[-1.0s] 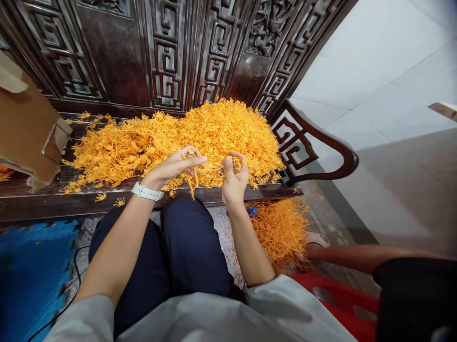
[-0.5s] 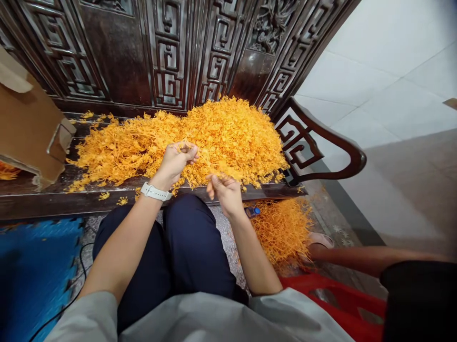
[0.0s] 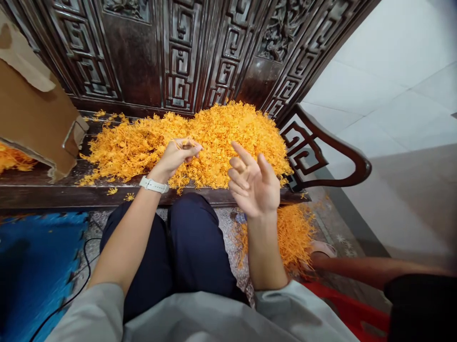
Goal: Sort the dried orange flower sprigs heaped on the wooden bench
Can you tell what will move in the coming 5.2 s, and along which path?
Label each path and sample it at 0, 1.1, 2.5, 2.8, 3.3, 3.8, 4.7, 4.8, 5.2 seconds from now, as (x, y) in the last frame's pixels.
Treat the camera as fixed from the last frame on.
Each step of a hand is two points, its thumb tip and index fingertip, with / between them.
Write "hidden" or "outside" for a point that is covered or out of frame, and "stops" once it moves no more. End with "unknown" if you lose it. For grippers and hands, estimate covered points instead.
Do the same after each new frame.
orange flower sprig: (187, 145) (190, 140) (205, 163) (176, 151) (188, 144) (172, 152) (197, 158) (199, 159) (202, 156)
left hand: (204, 148)/(200, 151) (201, 144)/(197, 148) (207, 154)/(202, 150) (184, 146)/(176, 144) (190, 136)/(184, 137) (175, 141)/(164, 138) (197, 139)/(189, 138) (198, 137)/(189, 138) (217, 152)/(212, 148)

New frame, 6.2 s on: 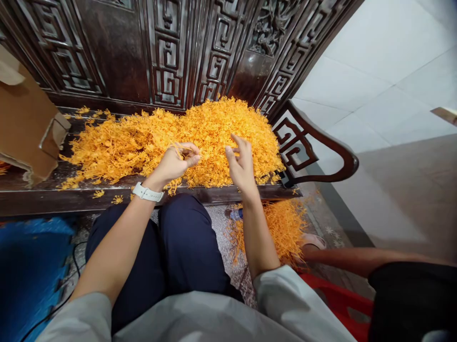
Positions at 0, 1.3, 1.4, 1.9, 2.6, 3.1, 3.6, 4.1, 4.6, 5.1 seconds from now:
orange flower sprig: (184, 153) (188, 151) (191, 153) (191, 151) (213, 168) (325, 194) hidden hidden hidden hidden
left hand: (202, 158)/(199, 158) (203, 158)/(203, 145) (205, 161)/(206, 147) (201, 157)/(197, 148) (209, 168)/(206, 160) (204, 157)/(198, 152) (178, 140)/(172, 138) (145, 146)/(143, 143) (159, 149)/(152, 150) (175, 149)/(160, 127)
right hand: (226, 149)/(226, 141) (205, 158)/(210, 154) (204, 160)/(210, 156) (225, 165)/(229, 164) (229, 178)/(227, 180) (321, 207)/(304, 203) (261, 210)/(252, 210) (171, 144)/(176, 144) (169, 123)/(169, 128) (176, 95)/(167, 101)

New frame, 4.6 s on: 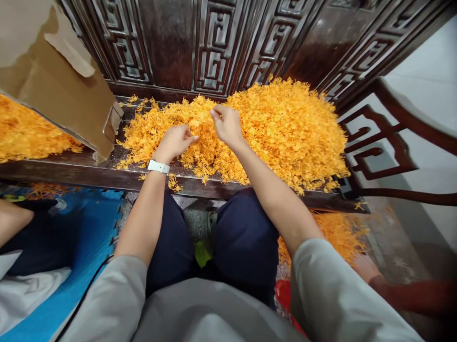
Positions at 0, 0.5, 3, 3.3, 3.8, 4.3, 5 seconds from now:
branched orange flower sprig: hidden hidden (227, 128) (225, 129) (188, 126) (208, 133) (232, 142)
left hand: (199, 138)/(191, 139) (214, 139)/(202, 114) unknown
right hand: (212, 110)/(211, 116) (234, 76)/(217, 85) (228, 102)/(225, 107) (236, 108)/(234, 112) (263, 111)/(266, 106) (238, 123)/(236, 116) (252, 107)/(244, 125)

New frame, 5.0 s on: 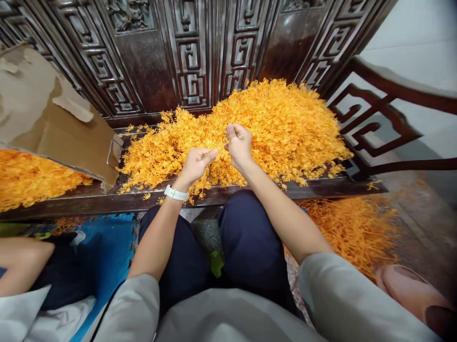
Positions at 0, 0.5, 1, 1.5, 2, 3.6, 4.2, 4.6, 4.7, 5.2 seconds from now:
branched orange flower sprig: (216, 152) (188, 143) (200, 140) (203, 141) (182, 140) (159, 142) (194, 145) (197, 146) (176, 142) (193, 147)
left hand: (222, 149)/(200, 162) (192, 139)/(188, 154) (205, 142)/(204, 143) (205, 136)/(205, 154) (190, 134)/(192, 141) (156, 126)/(163, 136) (203, 146)/(197, 150) (202, 140)/(198, 148) (185, 134)/(183, 141) (205, 146)/(200, 146)
right hand: (227, 118)/(226, 134) (276, 101)/(265, 112) (205, 137)/(205, 131) (201, 133)/(208, 146) (228, 123)/(232, 117) (211, 130)/(214, 144) (205, 136)/(207, 140) (218, 130)/(217, 141) (230, 126)/(225, 140) (231, 130)/(241, 120)

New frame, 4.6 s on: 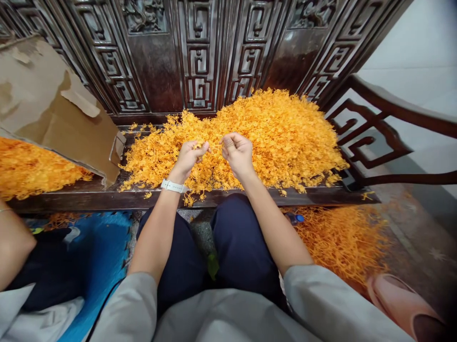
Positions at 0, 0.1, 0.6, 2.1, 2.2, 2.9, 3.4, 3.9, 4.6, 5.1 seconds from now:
branched orange flower sprig: (204, 147) (183, 142) (200, 148) (199, 143) (204, 146) (201, 153) (212, 149) (217, 150) (181, 154) (191, 152)
left hand: (209, 142)/(205, 150) (192, 134)/(189, 141) (212, 148)/(206, 147) (204, 135)/(206, 143) (208, 136)/(213, 143) (198, 135)/(200, 147) (207, 137)/(208, 145) (217, 141)/(214, 147) (180, 133)/(181, 142) (190, 132)/(194, 140)
right hand: (229, 132)/(225, 144) (245, 130)/(235, 142) (238, 134)/(247, 126) (209, 151)/(211, 146) (200, 156)/(205, 153) (205, 154)/(209, 158) (221, 146)/(219, 147) (224, 139)/(224, 145) (257, 123)/(257, 130) (203, 150)/(206, 144)

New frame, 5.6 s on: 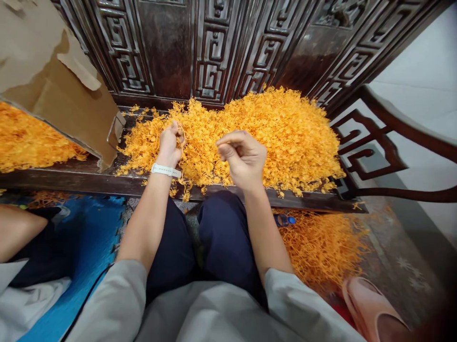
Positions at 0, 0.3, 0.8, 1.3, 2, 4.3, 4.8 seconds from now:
branched orange flower sprig: (181, 138) (191, 139) (201, 146) (209, 146) (171, 134) hidden (139, 130)
left hand: (183, 124)/(181, 130) (189, 117)/(195, 125) (206, 123)/(215, 126) (207, 124)/(211, 132) (162, 121)/(163, 122) unknown
right hand: (221, 140)/(216, 143) (240, 134)/(245, 128) (200, 154)/(199, 144) (207, 148)/(209, 152) (235, 141)/(233, 139) (191, 223)/(194, 218) unknown

